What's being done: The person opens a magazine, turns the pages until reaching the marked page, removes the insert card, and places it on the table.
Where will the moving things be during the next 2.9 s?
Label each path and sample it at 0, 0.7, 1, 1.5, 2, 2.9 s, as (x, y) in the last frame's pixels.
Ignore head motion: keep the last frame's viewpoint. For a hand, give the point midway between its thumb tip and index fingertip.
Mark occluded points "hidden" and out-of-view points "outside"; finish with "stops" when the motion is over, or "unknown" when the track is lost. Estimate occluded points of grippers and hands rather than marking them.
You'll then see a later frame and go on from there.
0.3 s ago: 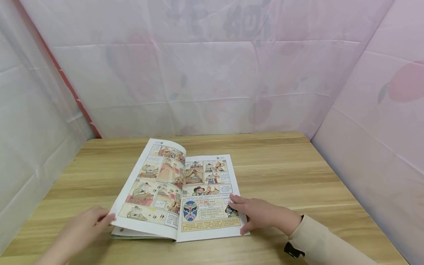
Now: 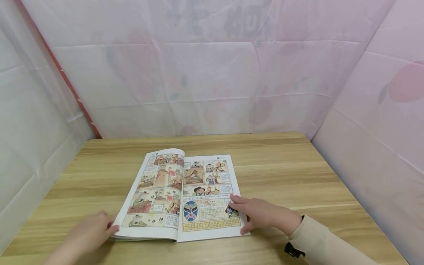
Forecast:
left hand: (117, 233) (123, 229) (146, 212) (185, 215) (199, 227) (196, 225)

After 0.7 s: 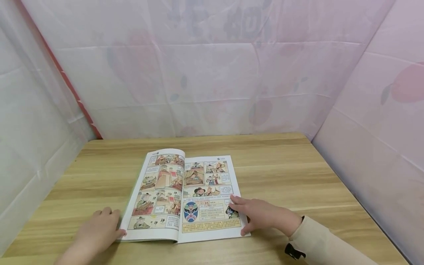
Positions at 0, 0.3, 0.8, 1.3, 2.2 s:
left hand: (124, 228) (147, 213) (185, 217) (199, 228) (196, 226)
right hand: (237, 223) (238, 223) (237, 222) (236, 214) (242, 201)

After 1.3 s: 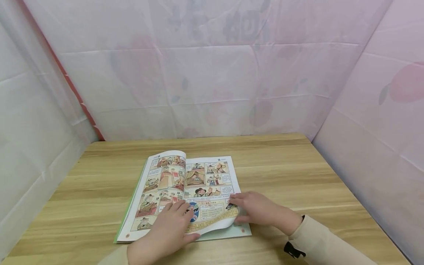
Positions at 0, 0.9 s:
right hand: (236, 214) (241, 201)

